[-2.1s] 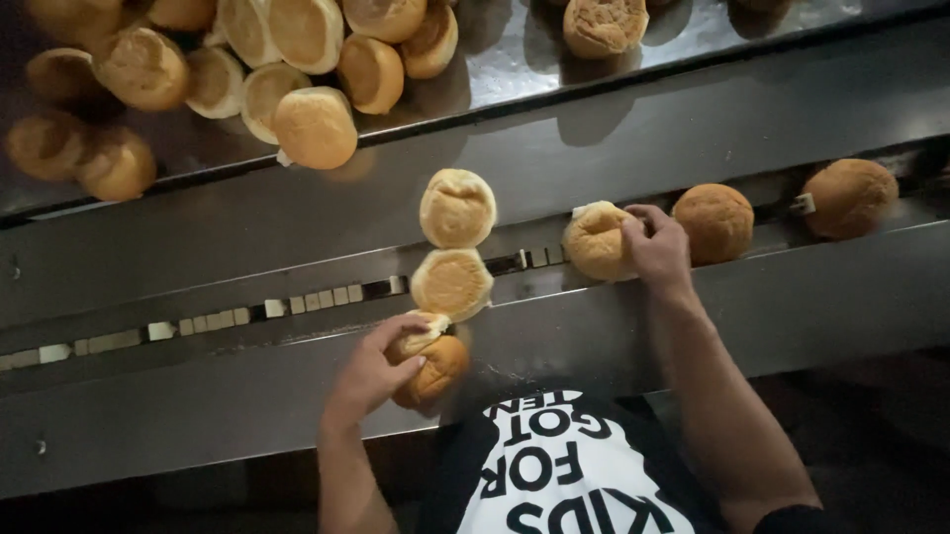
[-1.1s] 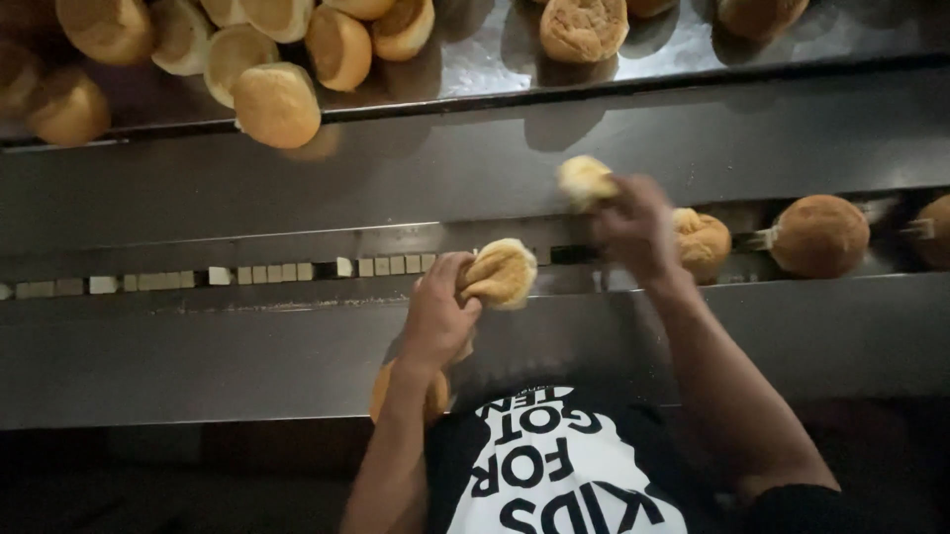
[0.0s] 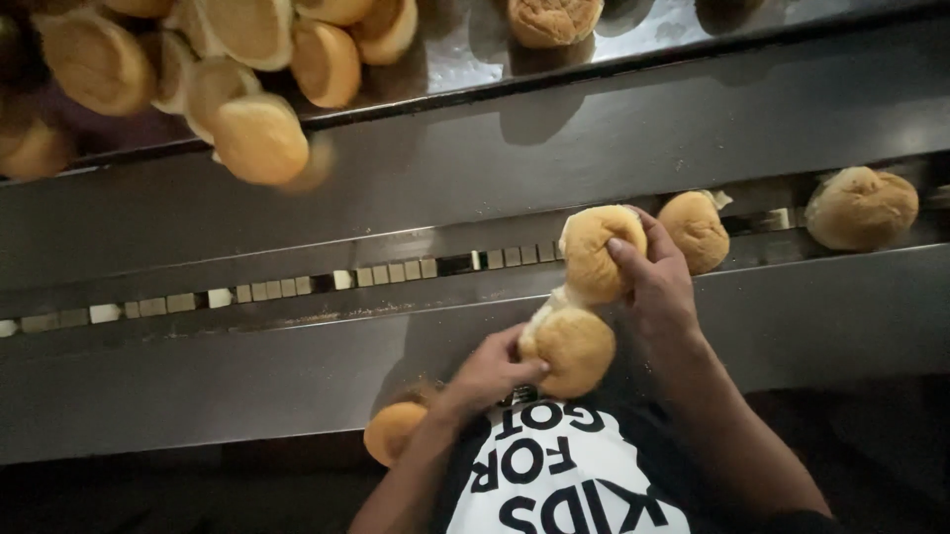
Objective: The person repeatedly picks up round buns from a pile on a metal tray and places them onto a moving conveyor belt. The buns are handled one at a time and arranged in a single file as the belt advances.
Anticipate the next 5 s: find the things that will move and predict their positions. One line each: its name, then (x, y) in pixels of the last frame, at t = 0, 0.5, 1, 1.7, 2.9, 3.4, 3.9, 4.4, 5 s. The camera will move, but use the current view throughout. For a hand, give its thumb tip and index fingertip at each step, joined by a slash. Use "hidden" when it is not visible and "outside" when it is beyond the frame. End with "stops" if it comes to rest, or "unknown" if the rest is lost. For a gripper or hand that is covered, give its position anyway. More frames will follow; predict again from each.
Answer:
pale round bun: (601, 252) (622, 234) (696, 223) (696, 223) hidden hidden hidden hidden hidden
pale round bun: (568, 350) (475, 252) (517, 251) (665, 231) (665, 231) hidden hidden hidden hidden
golden round bun: (260, 139) (260, 139) (373, 189) (356, 270) (593, 271) (593, 271) (593, 271) hidden hidden
golden round bun: (325, 62) (325, 62) (325, 62) (465, 102) (592, 312) stops
pale round bun: (220, 95) (220, 95) (220, 95) (220, 95) (386, 287) (264, 302) (322, 310) stops
pale round bun: (249, 22) (249, 22) (249, 22) (249, 22) (432, 184) (457, 234) (515, 256) (460, 323) (460, 323)
pale round bun: hidden (348, 47) (348, 47) (348, 47) (348, 47) (348, 47) (420, 197) (397, 336) (410, 309)
pale round bun: hidden hidden hidden hidden (290, 123) (290, 123) (354, 189) (423, 356) (275, 450)
left hand: (553, 377)/(556, 339) (444, 265)/(422, 244) (391, 216)/(349, 177) (389, 275)/(357, 240) (391, 306)/(393, 267) (323, 267)/(284, 253) (434, 214)/(399, 192) (394, 362)/(395, 334) (415, 318)/(414, 291)
right hand: (614, 244)/(631, 208) (640, 224)/(682, 190) (523, 275)/(514, 248) (487, 153)/(478, 112) (455, 220)/(412, 178) (500, 195)/(497, 215) (562, 211)/(565, 235) (500, 339)/(470, 290) (452, 356)/(440, 333)

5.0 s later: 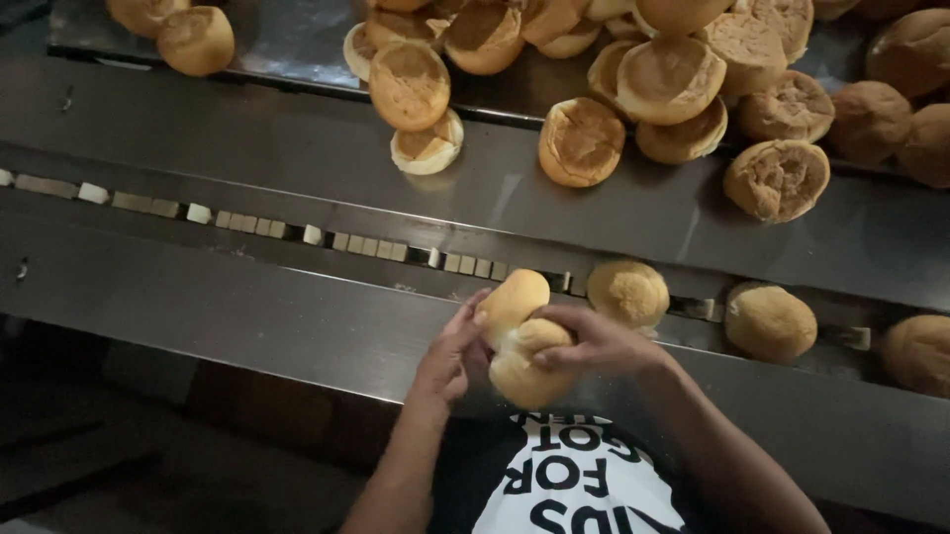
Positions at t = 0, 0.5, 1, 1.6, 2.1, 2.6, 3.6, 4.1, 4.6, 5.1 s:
pale round bun: (514, 304) (442, 252) (565, 243) (708, 243) (708, 243) (708, 243) (708, 243) (708, 243) hidden hidden
pale round bun: (531, 363) (584, 291) (651, 267) (830, 262) (830, 262) (830, 262) (830, 262) hidden hidden hidden
browned round bun: (580, 141) (580, 141) (580, 141) (576, 155) (376, 252) (433, 254) (694, 281) (825, 222) stops
wrinkled brown bun: (776, 179) (776, 179) (776, 179) (776, 179) (666, 221) (593, 262) outside stops
wrinkled brown bun: (784, 107) (784, 107) (784, 107) (784, 107) (693, 186) (562, 220) (487, 248) (922, 290) stops
pale round bun: (427, 142) (427, 142) (427, 142) (427, 142) (427, 142) (427, 142) (427, 142) (423, 134) (432, 212) (450, 250)
browned round bun: (681, 131) (681, 131) (681, 131) (681, 131) (681, 131) (681, 131) (681, 131) (629, 129) (629, 183) (600, 216)
golden round bun: hidden hidden hidden hidden hidden (596, 73) (596, 73) (596, 73) (557, 157) (538, 182)
golden round bun: (669, 79) (669, 79) (669, 79) (669, 79) (669, 79) (669, 79) (669, 79) (669, 79) (593, 103) (592, 90)
golden round bun: hidden hidden hidden hidden hidden hidden hidden (712, 80) (682, 112) (666, 117)
left hand: (484, 318)/(481, 294) (436, 273)/(406, 231) (528, 254)/(515, 211) (571, 184)/(560, 149) (337, 244)/(354, 249) (541, 300)/(551, 224) (490, 267)/(452, 251) (459, 178)/(426, 127) (424, 194)/(424, 191) (468, 244)/(437, 196)
right hand: (532, 361)/(518, 337) (583, 284)/(579, 280) (625, 301)/(629, 270) (741, 242)/(793, 187) (664, 226)/(670, 232) (602, 243)/(576, 259) (675, 251)/(700, 230) (607, 146)/(636, 106) (655, 139)/(622, 168) (631, 200)/(599, 217)

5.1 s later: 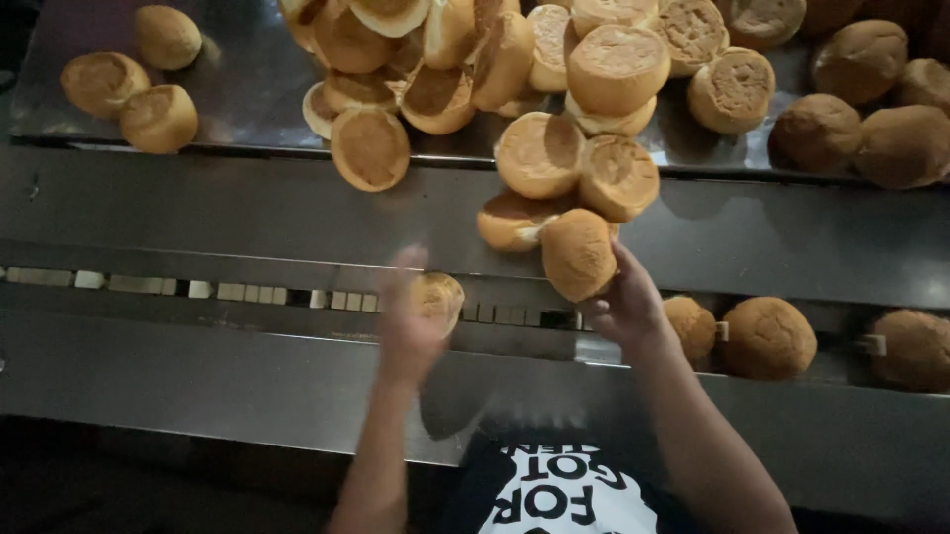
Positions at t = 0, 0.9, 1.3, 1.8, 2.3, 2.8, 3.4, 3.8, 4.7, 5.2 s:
pale round bun: (433, 301) (556, 315) (556, 315) (556, 315) (713, 338) (929, 364) (929, 364) (929, 364) hidden hidden
browned round bun: (579, 254) (662, 302) (704, 326) (704, 326) (704, 326) (704, 326) hidden hidden hidden hidden
golden round bun: (515, 223) (552, 241) (401, 293) (364, 311) (607, 331) stops
golden round bun: hidden (627, 241) (605, 266) (769, 341) stops
golden round bun: (539, 154) (539, 154) (539, 154) (539, 154) (539, 154) (549, 128) (423, 188) (324, 299) (476, 315) (476, 315)
golden round bun: (617, 177) (617, 177) (617, 177) (617, 177) (617, 177) (619, 156) (565, 270) (486, 313) stops
golden round bun: hidden hidden hidden hidden hidden hidden (593, 111) (593, 111) (627, 167) (590, 319)
golden round bun: hidden hidden hidden hidden hidden hidden hidden hidden (678, 129) (640, 279)
golden round bun: hidden hidden hidden hidden hidden hidden hidden hidden (589, 83) (576, 160)
left hand: (451, 292)/(415, 250) (538, 256)/(537, 232) (370, 284)/(360, 273) (321, 298)/(310, 303) (433, 278)/(413, 254) (541, 184)/(572, 125) (406, 204)/(400, 180) (304, 306)/(290, 313) (517, 274)/(501, 248) (530, 178)/(542, 178)
right hand: (609, 233)/(579, 252) (587, 284)/(603, 222) (608, 240)/(596, 247) (582, 305)/(597, 272) (684, 360)/(725, 313) (586, 215)/(612, 146) (582, 248)/(573, 255) (529, 293)/(538, 276) (658, 191)/(663, 166) (617, 335)/(612, 318)

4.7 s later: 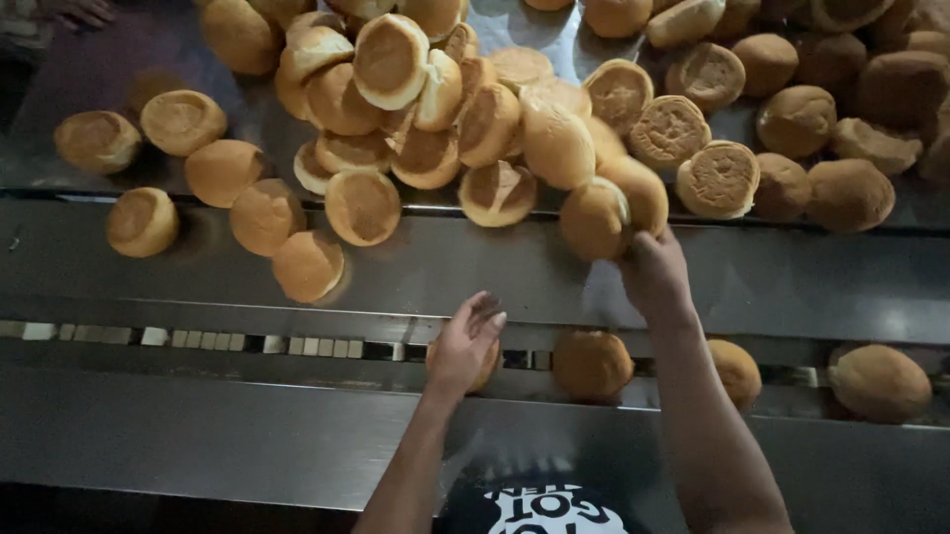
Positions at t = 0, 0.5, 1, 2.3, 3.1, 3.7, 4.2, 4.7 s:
golden round bun: (597, 218) (571, 361) (541, 387) (775, 379) stops
golden round bun: (635, 196) (611, 330) (586, 361) (621, 373) stops
golden round bun: (558, 144) (551, 211) (559, 286) (515, 275) (336, 376) (347, 369) (580, 334) (580, 334)
golden round bun: hidden (574, 243) (620, 289) (577, 313) (503, 371) (626, 269) stops
golden round bun: hidden (595, 181) (591, 267) (591, 267) (591, 267) (493, 239) (474, 261) (511, 295)
golden round bun: hidden (571, 126) (557, 178) (557, 178) (557, 178) (557, 178) (552, 239) (554, 225)
golden round bun: (497, 193) (497, 193) (497, 193) (497, 193) (497, 193) (497, 193) (497, 193) (472, 218)
left hand: (501, 320)/(485, 295) (509, 227)/(520, 227) (504, 351)/(507, 324) (523, 305)/(506, 253) (311, 360)/(303, 346) (400, 359)/(403, 348) (453, 311)/(451, 266) (490, 249)/(475, 221)
right hand: (626, 238)/(629, 216) (598, 374)/(592, 358) (565, 396)/(562, 376) (579, 267)/(578, 239) (514, 329)/(517, 323) (519, 268)/(544, 209) (539, 251)/(531, 265) (565, 339)/(553, 340)

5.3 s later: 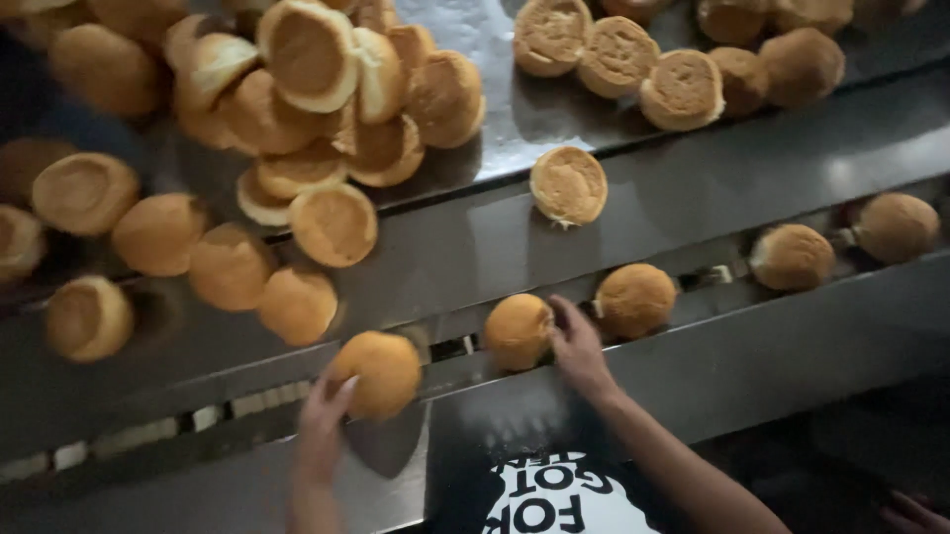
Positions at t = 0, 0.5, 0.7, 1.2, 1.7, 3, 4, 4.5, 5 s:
golden round bun: (518, 331) (554, 409) (554, 409) (554, 409) (554, 409) hidden hidden hidden hidden
golden round bun: (568, 185) (568, 185) (565, 184) (434, 357) (504, 340) (504, 340) (504, 340) hidden hidden
golden round bun: (376, 374) (460, 410) (460, 410) (460, 410) (460, 410) (460, 410) hidden hidden hidden
golden round bun: (297, 304) (297, 304) (282, 297) (331, 382) (396, 380) (530, 340) stops
golden round bun: (232, 267) (232, 267) (232, 267) (285, 340) (334, 348) (329, 427) (854, 466) stops
golden round bun: (159, 233) (159, 233) (159, 233) (245, 280) (284, 306) (295, 352) (829, 378) stops
golden round bun: (332, 224) (332, 224) (332, 224) (332, 224) (332, 224) (332, 224) (271, 264) (257, 476) outside
small pale bun: hidden hidden hidden (264, 195) (264, 195) (264, 195) (264, 195) (276, 208) (326, 231)
pale-edged bun: hidden hidden hidden (295, 174) (295, 174) (295, 174) (295, 174) (295, 174) (348, 195)
left hand: (352, 383)/(349, 360) (378, 316)/(333, 284) (336, 306)/(305, 272) (346, 399)/(340, 366) (361, 379)/(355, 334) (329, 352)/(328, 336) (324, 373)/(316, 347) (296, 215)/(232, 186) (349, 239)/(309, 209)
right hand: (549, 326)/(550, 296) (567, 258)/(581, 215) (563, 218)/(566, 165) (439, 353)/(448, 354) (404, 429)/(385, 364) (414, 389)/(394, 333) (315, 279)/(313, 215) (339, 372)/(341, 372) (433, 360)/(429, 316)

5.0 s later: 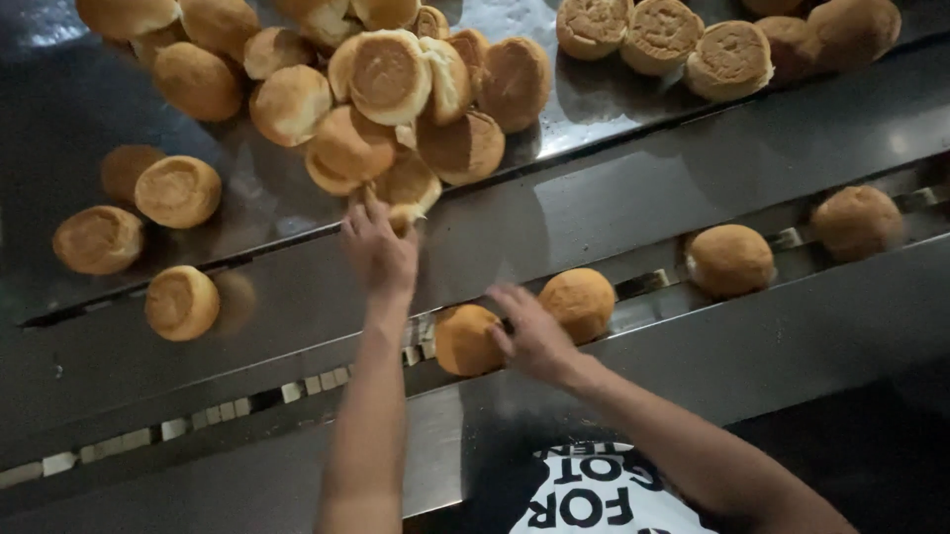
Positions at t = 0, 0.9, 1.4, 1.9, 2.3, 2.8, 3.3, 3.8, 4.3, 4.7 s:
small pale bun: (389, 217) (480, 322) (480, 322) (480, 322) (688, 272) (728, 282) (943, 274) stops
pale-edged bun: (407, 184) (143, 271) (230, 290) stops
golden round bun: hidden (620, 60) (602, 211) (580, 383) (594, 347) (834, 314) stops
cluster of joined buns: (401, 104) (469, 161) (528, 174) (556, 203) (556, 203) (556, 203) (501, 216) (361, 270) stops
wrinkled golden bun: hidden hidden hidden (730, 203) (730, 203) (730, 203) (760, 185) (634, 304) (679, 294) (739, 272)
row of three joined buns: hidden hidden hidden hidden (629, 128) (629, 128) (644, 139) (592, 172) (521, 212) (579, 266)
left hand: (409, 224)/(374, 196) (224, 282)/(208, 279) (558, 203)/(464, 144) (461, 262)/(451, 252) (540, 354)/(524, 308) (538, 284)/(543, 229) (499, 239)/(504, 217) (591, 283)/(609, 222) (500, 274)/(465, 242) (540, 309)/(540, 286)
right hand: (492, 334)/(486, 293) (652, 38)/(635, 45) (629, 133)/(619, 133) (565, 329)/(559, 333) (650, 290)/(679, 254) (708, 304)/(729, 263) (745, 200)/(754, 163) (621, 327)/(607, 290) (689, 279)/(676, 281) (617, 293)/(628, 234)

